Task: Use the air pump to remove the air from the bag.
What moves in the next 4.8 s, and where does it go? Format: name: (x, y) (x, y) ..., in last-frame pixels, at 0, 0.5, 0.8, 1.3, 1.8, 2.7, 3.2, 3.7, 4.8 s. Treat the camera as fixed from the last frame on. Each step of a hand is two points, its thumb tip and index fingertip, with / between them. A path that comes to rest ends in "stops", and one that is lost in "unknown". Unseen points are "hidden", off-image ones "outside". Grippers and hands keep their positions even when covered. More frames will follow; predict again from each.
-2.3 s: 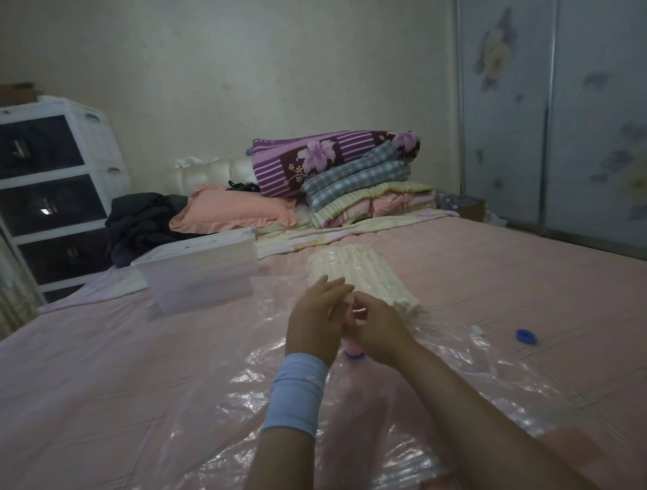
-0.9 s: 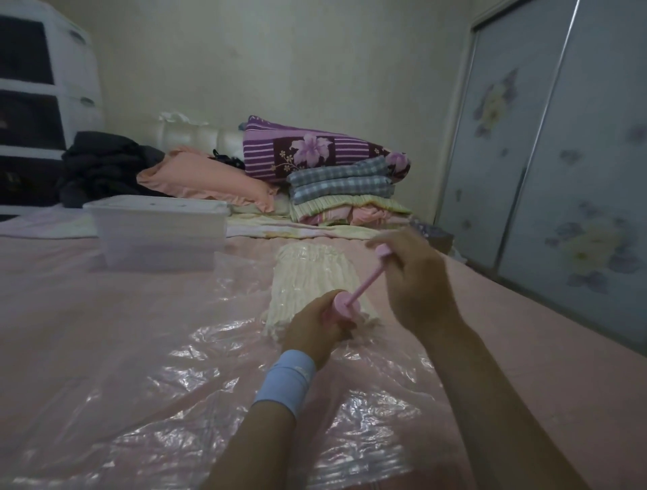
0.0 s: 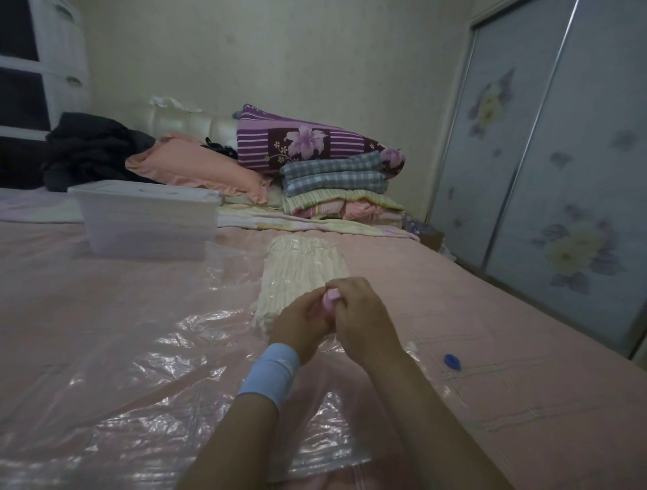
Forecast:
right hand: (337, 292)/(326, 283) (349, 278)/(336, 270) (381, 225)/(362, 212) (360, 242)/(341, 230) (343, 277)/(328, 263) (377, 233)/(365, 218) (375, 216)/(363, 210) (358, 246)/(344, 244) (335, 295)/(322, 293)

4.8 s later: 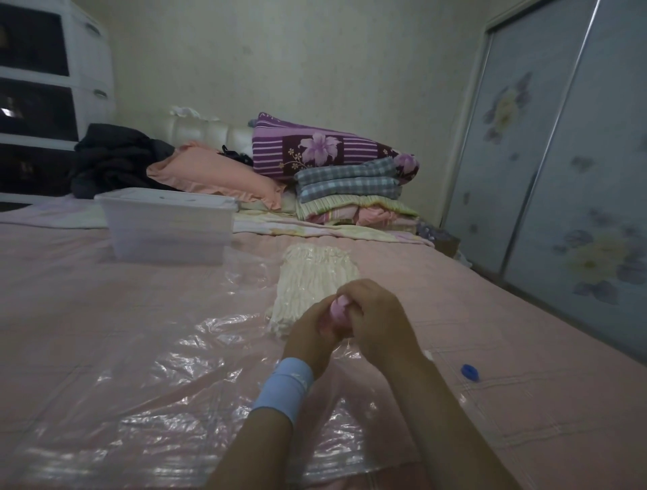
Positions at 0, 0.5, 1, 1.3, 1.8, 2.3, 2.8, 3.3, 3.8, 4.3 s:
pink hand air pump: (337, 314) (337, 309) (338, 309) (336, 311) (335, 312) (335, 312) (317, 322) (285, 303) (284, 297) (284, 297)
left hand: (345, 322)/(353, 304) (343, 325)/(349, 302) (343, 324)/(345, 300) (342, 319)/(349, 303) (341, 323)/(345, 305) (343, 324)/(343, 303) (293, 285)/(311, 267) (285, 280)/(279, 287) (236, 209)/(239, 204) (259, 233)/(263, 235)
right hand: (350, 303)/(337, 300) (355, 288)/(340, 277) (383, 232)/(371, 222) (347, 303)/(337, 302) (354, 286)/(341, 273) (376, 237)/(366, 232) (318, 308)/(326, 257) (270, 316)/(276, 291) (264, 315)/(281, 288) (263, 315)/(282, 287)

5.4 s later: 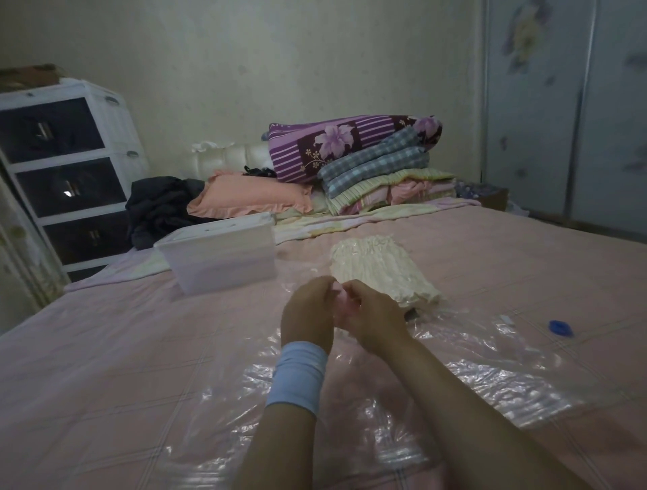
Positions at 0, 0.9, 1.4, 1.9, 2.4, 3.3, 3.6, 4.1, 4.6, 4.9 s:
left hand: (333, 288)/(338, 295) (300, 246)/(302, 244) (332, 293)/(343, 291) (283, 224)/(285, 219) (315, 261)/(319, 263) (288, 213)/(289, 212) (344, 280)/(348, 284) (296, 212)/(299, 211) (318, 245)/(322, 251) (298, 223)/(301, 221)
right hand: (328, 317)/(338, 295) (329, 321)/(337, 288) (330, 316)/(336, 293) (332, 322)/(337, 291) (331, 322)/(337, 289) (336, 319)/(342, 290) (342, 306)/(343, 297) (339, 322)/(344, 291) stops

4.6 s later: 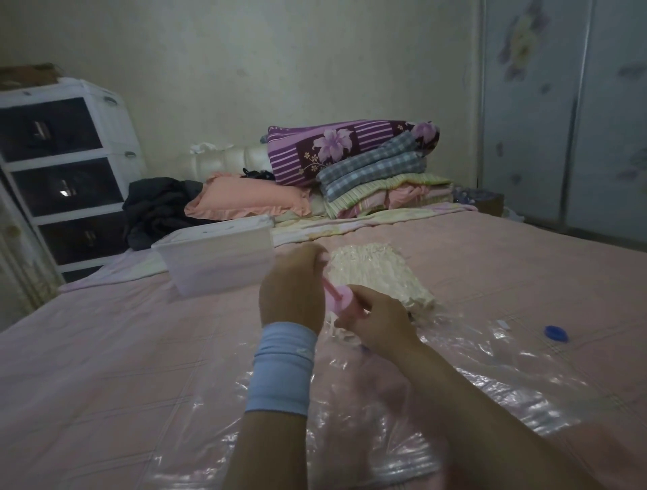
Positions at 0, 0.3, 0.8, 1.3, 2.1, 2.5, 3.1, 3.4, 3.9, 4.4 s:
pink hand air pump: (343, 302) (345, 306) (344, 304) (357, 313) (395, 297) (400, 295) (398, 299) (403, 302) (395, 298) (396, 304)
left hand: (319, 249)/(323, 255) (299, 227)/(302, 225) (310, 237)/(313, 242) (356, 285)/(361, 274) (398, 296)/(406, 291) (410, 311)/(404, 286) (410, 313)/(409, 293) (419, 316)/(416, 296) (409, 310)/(402, 285) (407, 310)/(412, 297)
right hand: (334, 325)/(340, 292) (334, 324)/(339, 296) (335, 326)/(340, 295) (341, 316)/(349, 302) (393, 280)/(389, 283) (427, 207)/(414, 207) (416, 236)/(407, 241) (420, 247)/(403, 238) (410, 213)/(399, 212) (403, 289)/(395, 289)

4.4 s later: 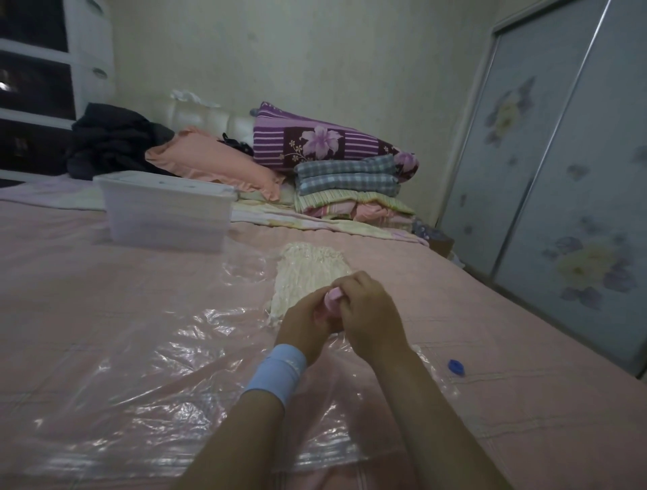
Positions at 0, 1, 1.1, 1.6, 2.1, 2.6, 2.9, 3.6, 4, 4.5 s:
left hand: (339, 313)/(347, 302) (341, 314)/(343, 292) (341, 316)/(343, 294) (336, 312)/(345, 306) (342, 317)/(348, 300) (341, 316)/(347, 297) (343, 320)/(346, 300) (332, 320)/(336, 296) (330, 328)/(339, 300) (331, 321)/(334, 295)
right hand: (341, 292)/(334, 291) (367, 244)/(354, 245) (379, 225)/(367, 224) (344, 291)/(334, 292) (364, 259)/(351, 257) (374, 236)/(364, 236) (353, 270)/(340, 260) (315, 310)/(337, 285) (316, 310)/(335, 281) (321, 307)/(332, 280)

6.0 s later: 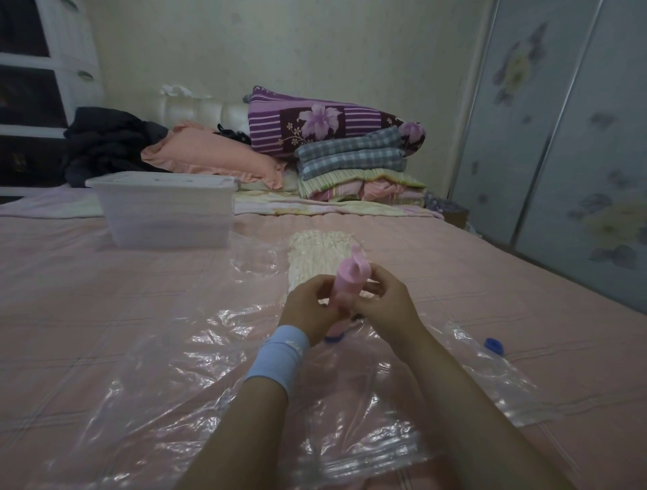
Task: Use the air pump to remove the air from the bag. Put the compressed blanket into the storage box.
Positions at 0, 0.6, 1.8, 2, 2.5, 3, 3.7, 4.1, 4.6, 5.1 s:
pink hand air pump: (347, 287) (347, 284) (443, 270) (469, 282) (460, 317) stops
blue valve cap: (494, 347) (494, 347) (494, 347) (494, 347) (494, 347) (476, 296) (337, 301) (333, 306) (332, 312) (332, 338)
clear vacuum bag with cream blanket: (320, 267) (320, 267) (320, 267) (320, 267) (320, 267) (320, 267) (320, 267) (320, 267) (307, 281) (305, 282)
left hand: (348, 307)/(345, 287) (349, 305)/(338, 283) (430, 284)/(436, 267) (457, 310)/(451, 295) (480, 327)/(484, 302) (462, 299)/(466, 283) (323, 291)/(329, 294) (326, 323)/(321, 287) (312, 355)/(309, 313) (313, 328)/(324, 302)
right hand: (339, 296)/(348, 268) (338, 290)/(347, 268) (451, 274)/(466, 260) (476, 292)/(485, 283) (506, 331)/(489, 316) (477, 297)/(472, 284) (333, 306)/(334, 296) (330, 314)/(328, 302) (325, 326)/(321, 308) (333, 342)/(341, 342)

